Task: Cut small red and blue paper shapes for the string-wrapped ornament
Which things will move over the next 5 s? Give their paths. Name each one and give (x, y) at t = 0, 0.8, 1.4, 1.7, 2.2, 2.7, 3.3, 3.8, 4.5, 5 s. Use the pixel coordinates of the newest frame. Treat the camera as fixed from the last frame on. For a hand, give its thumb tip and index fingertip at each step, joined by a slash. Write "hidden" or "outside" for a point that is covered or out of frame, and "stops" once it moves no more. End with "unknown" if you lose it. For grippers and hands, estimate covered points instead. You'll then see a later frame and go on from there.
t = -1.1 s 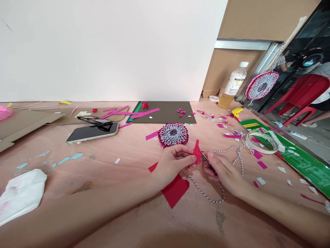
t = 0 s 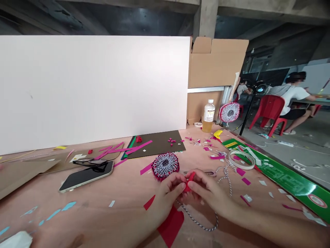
small red paper cutout: (189, 183) (191, 177) (186, 182) (187, 182) (188, 180) (187, 172) (184, 173) (190, 190) (185, 190) (180, 192)
white tape roll: (241, 159) (241, 159) (241, 159) (241, 159) (241, 159) (241, 159) (241, 159) (242, 156) (216, 150) (200, 186)
left hand: (188, 183)/(186, 184) (187, 184)/(184, 179) (183, 177)/(183, 174) (187, 181)/(185, 174) (183, 177)/(184, 174) (185, 180)/(185, 175) (183, 176)/(183, 171) (182, 191)/(190, 185) (190, 196)/(196, 187) (188, 192)/(190, 184)
right hand: (189, 183)/(187, 183) (186, 179)/(185, 181) (190, 172)/(189, 169) (189, 172)/(187, 171) (190, 171)/(187, 171) (187, 168)/(186, 170) (183, 170)/(183, 171) (232, 141)/(233, 142) (224, 151)/(221, 146) (212, 179)/(206, 171)

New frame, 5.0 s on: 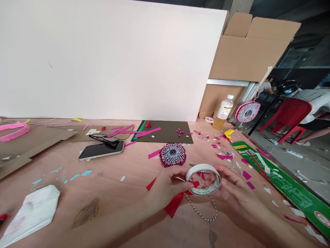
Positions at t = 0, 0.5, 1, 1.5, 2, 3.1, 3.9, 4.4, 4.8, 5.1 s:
white tape roll: (203, 179) (204, 186) (203, 194) (201, 197) (201, 202) (208, 187) (211, 183) (206, 194) (210, 208) (211, 212)
left hand: (195, 185)/(197, 178) (195, 187)/(198, 176) (193, 186)/(196, 182) (186, 181)/(189, 188) (178, 193)/(182, 192) unknown
right hand: (220, 178)/(214, 169) (216, 181)/(211, 173) (213, 185)/(205, 177) (212, 188)/(204, 180) (208, 188)/(203, 185) (215, 175)/(211, 178) (218, 172)/(215, 176) (216, 180)/(209, 178) (212, 187)/(209, 195) (211, 188)/(204, 191)

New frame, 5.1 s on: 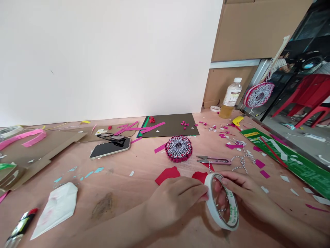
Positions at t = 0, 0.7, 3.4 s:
white tape roll: (222, 201) (227, 211) (198, 204)
left hand: (205, 199)/(209, 193) (205, 211)/(211, 207) (169, 155)/(175, 153)
right hand: (220, 179)/(212, 182) (227, 186)/(216, 182) (186, 212)/(185, 211)

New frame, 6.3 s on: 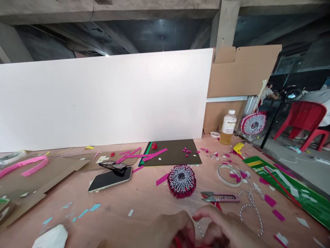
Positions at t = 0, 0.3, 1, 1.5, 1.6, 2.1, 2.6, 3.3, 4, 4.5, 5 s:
small red paper cutout: (179, 241) outside (161, 211) (161, 204) (161, 203) stops
larger red paper sheet: (178, 246) (178, 246) (178, 246) (178, 246) (178, 246) outside outside (195, 214) (187, 211) (184, 205) (192, 218)
pink thread snips: (220, 198) (220, 198) (213, 194) (224, 179) (226, 176) (221, 179) (219, 176) (214, 199) (210, 206) (211, 209) (215, 198)
left hand: outside outside (158, 207)/(166, 208) (163, 205)/(164, 205) unknown
right hand: outside/(188, 224) outside/(189, 222) (217, 198)/(215, 197) unknown

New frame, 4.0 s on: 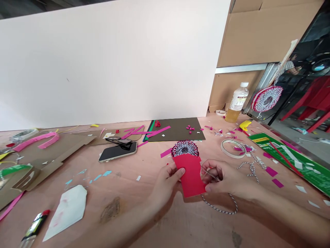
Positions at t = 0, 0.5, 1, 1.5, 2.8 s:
larger red paper sheet: (190, 176) (187, 171) (195, 181) (195, 181) (198, 187)
pink thread snips: (211, 176) (212, 178) (217, 169) (221, 168) (222, 168)
left hand: (186, 167)/(191, 163) (196, 183)/(196, 180) (201, 191)/(200, 193) (201, 192)/(198, 191) (204, 201)/(204, 201)
right hand: (209, 191)/(204, 176) (203, 189)/(207, 179) (204, 174)/(209, 170) (205, 166)/(211, 166) (214, 153)/(209, 160)

